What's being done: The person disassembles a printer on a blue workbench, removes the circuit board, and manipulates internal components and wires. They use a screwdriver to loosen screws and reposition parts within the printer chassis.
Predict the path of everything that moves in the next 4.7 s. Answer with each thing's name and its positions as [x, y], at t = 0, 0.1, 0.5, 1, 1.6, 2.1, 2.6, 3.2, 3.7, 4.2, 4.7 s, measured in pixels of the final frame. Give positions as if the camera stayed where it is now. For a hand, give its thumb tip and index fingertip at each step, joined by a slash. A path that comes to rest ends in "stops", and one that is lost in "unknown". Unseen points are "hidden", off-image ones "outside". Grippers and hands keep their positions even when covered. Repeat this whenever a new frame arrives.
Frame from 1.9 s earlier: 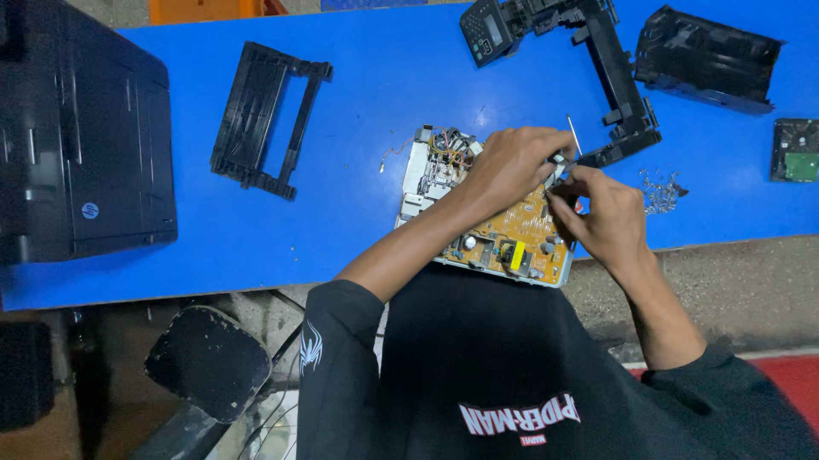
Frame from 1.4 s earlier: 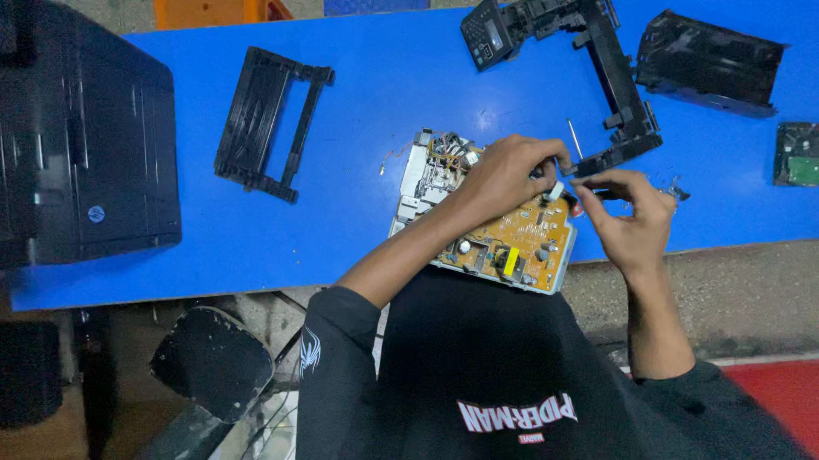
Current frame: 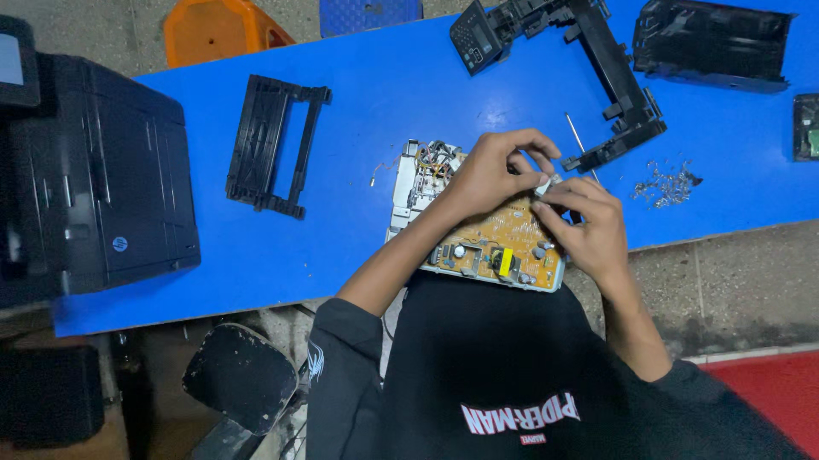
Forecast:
left hand: [543, 179]/[553, 156] [541, 180]/[552, 157] [540, 180]/[551, 158] [534, 180]/[546, 158] [536, 184]/[549, 161] [536, 188]/[552, 165] [539, 193]/[552, 171] [533, 198]/[551, 173] [538, 155]/[536, 132] [538, 167]/[537, 136] [538, 171]/[537, 138]
right hand: [536, 207]/[543, 195] [548, 212]/[546, 196] [547, 211]/[546, 200] [545, 211]/[557, 192] [545, 214]/[586, 176] [546, 215]/[591, 164] [558, 204]/[569, 191] [538, 211]/[573, 172] [540, 205]/[590, 181] stops

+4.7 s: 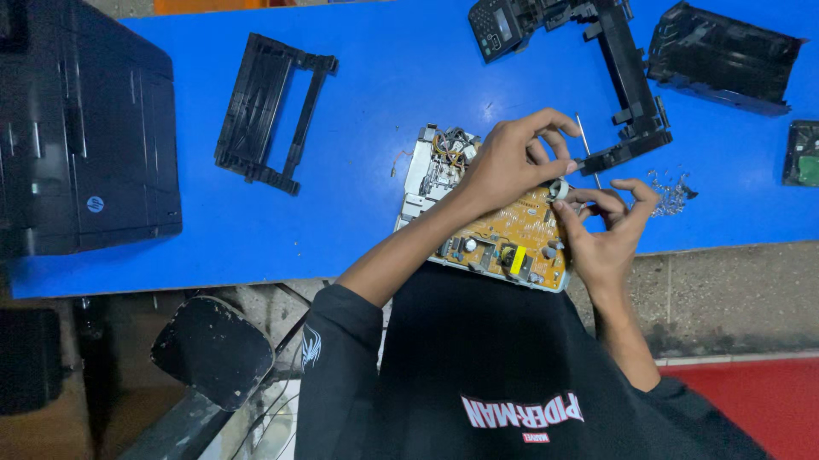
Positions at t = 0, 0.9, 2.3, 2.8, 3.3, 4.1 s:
printer chassis with circuit board and wires: [488, 211] [488, 211] [506, 204] [513, 211] [506, 208] [490, 219]
left hand: [570, 171]/[573, 137] [567, 179]/[572, 145] [423, 213]/[415, 184] [420, 208]/[426, 196] [418, 192]/[424, 187] [411, 228]/[412, 218]
right hand: [557, 205]/[613, 188] [557, 206]/[604, 192] [598, 170]/[603, 147] [457, 237]/[466, 192] [448, 212]/[454, 199] [472, 205]/[476, 190]

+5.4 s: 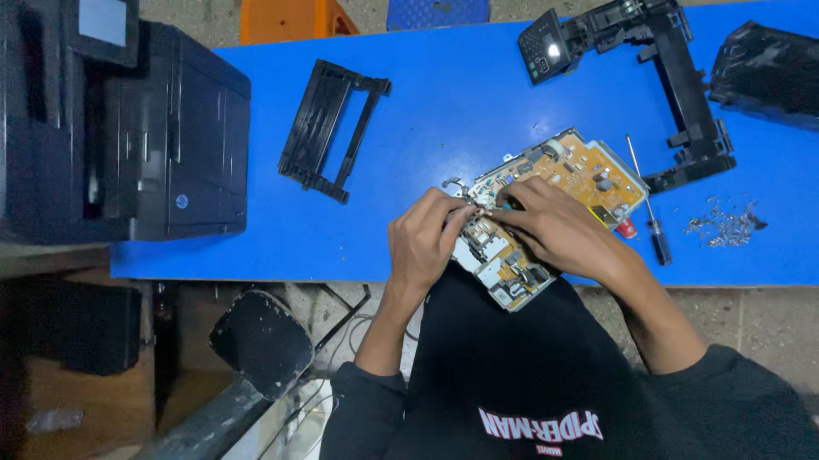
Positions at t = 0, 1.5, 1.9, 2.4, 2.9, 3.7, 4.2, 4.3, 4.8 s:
printer chassis with circuit board and wires: [545, 217] [531, 211] [533, 208] [536, 208] [528, 210] [538, 213] stops
left hand: [470, 207]/[462, 207] [428, 188]/[434, 182] [417, 186]/[416, 177] [427, 204]/[403, 198] [450, 195]/[437, 183] [478, 248]/[458, 185] [463, 224]/[460, 208] [458, 231]/[459, 209] [464, 221]/[464, 215]
right hand: [514, 237]/[490, 212] [472, 232]/[462, 197] [470, 224]/[461, 216] [442, 188]/[432, 179] [458, 197]/[444, 192] [489, 150]/[489, 123] [479, 216]/[469, 201] [478, 233]/[471, 212] [482, 212]/[481, 201]

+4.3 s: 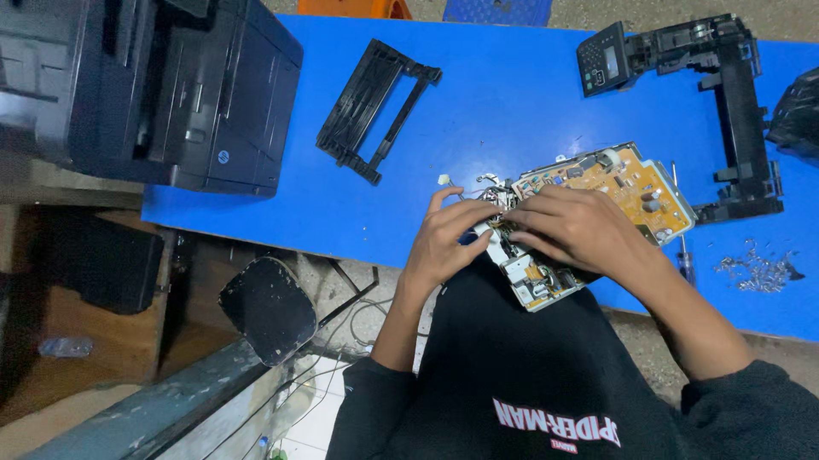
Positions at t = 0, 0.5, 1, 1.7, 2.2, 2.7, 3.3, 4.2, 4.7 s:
printer chassis with circuit board and wires: [581, 225] [581, 222] [585, 224] [581, 221] [569, 219] stops
left hand: [491, 232]/[497, 210] [498, 223]/[499, 217] [510, 215]/[517, 204] [505, 222]/[513, 217] [496, 240]/[509, 236] [509, 256]/[507, 247] [506, 248]/[504, 243] [515, 269]/[497, 256] [519, 245]/[494, 250]
right hand: [514, 236]/[511, 214] [520, 217]/[520, 206] [533, 224]/[537, 213] [537, 248]/[517, 224] [526, 258]/[518, 241] [534, 252]/[526, 223] [528, 241]/[523, 231] stops

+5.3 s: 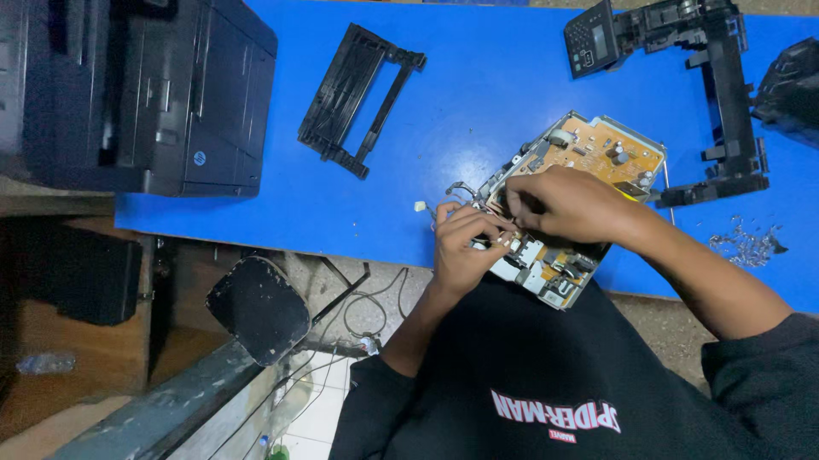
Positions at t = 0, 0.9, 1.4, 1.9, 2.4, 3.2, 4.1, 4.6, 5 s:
left hand: [512, 237]/[495, 243] [502, 228]/[505, 223] [499, 230]/[503, 225] [499, 238]/[500, 230] [503, 239]/[503, 229] [500, 240]/[496, 231] [497, 239]/[495, 228] [501, 237]/[499, 228] [505, 243]/[506, 230]
right hand: [526, 220]/[523, 212] [533, 222]/[521, 194] [527, 231]/[528, 203] [508, 233]/[511, 195] [517, 225]/[518, 178] [523, 227]/[517, 185] [519, 229]/[526, 198] [528, 217]/[511, 180] [536, 239]/[527, 207]

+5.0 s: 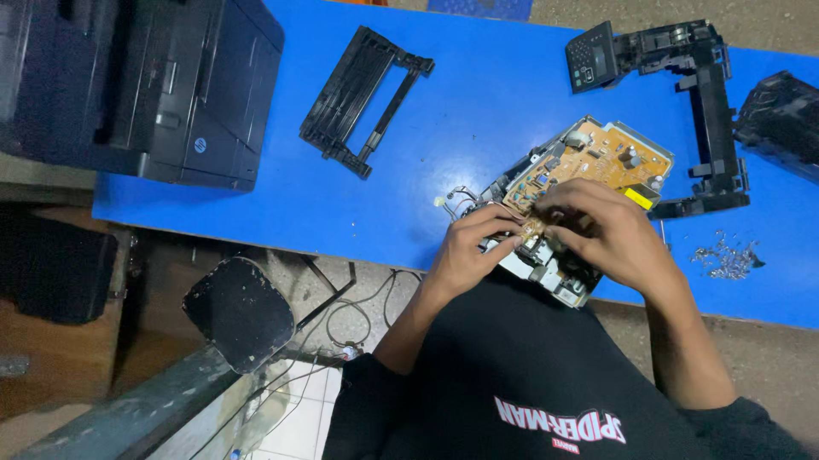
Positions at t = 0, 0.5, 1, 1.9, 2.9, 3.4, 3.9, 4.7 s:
left hand: [520, 240]/[521, 227] [518, 228]/[519, 218] [520, 237]/[523, 224] [519, 226]/[523, 226] [524, 221]/[524, 217] [523, 243]/[523, 235] [511, 239]/[525, 225] [520, 232]/[519, 227]
right hand: [554, 234]/[546, 202] [537, 250]/[539, 229] [544, 265]/[545, 256] [542, 264]/[543, 260] [539, 261]/[538, 248] [536, 251]/[542, 233] [550, 246]/[555, 231] [556, 247]/[563, 237]

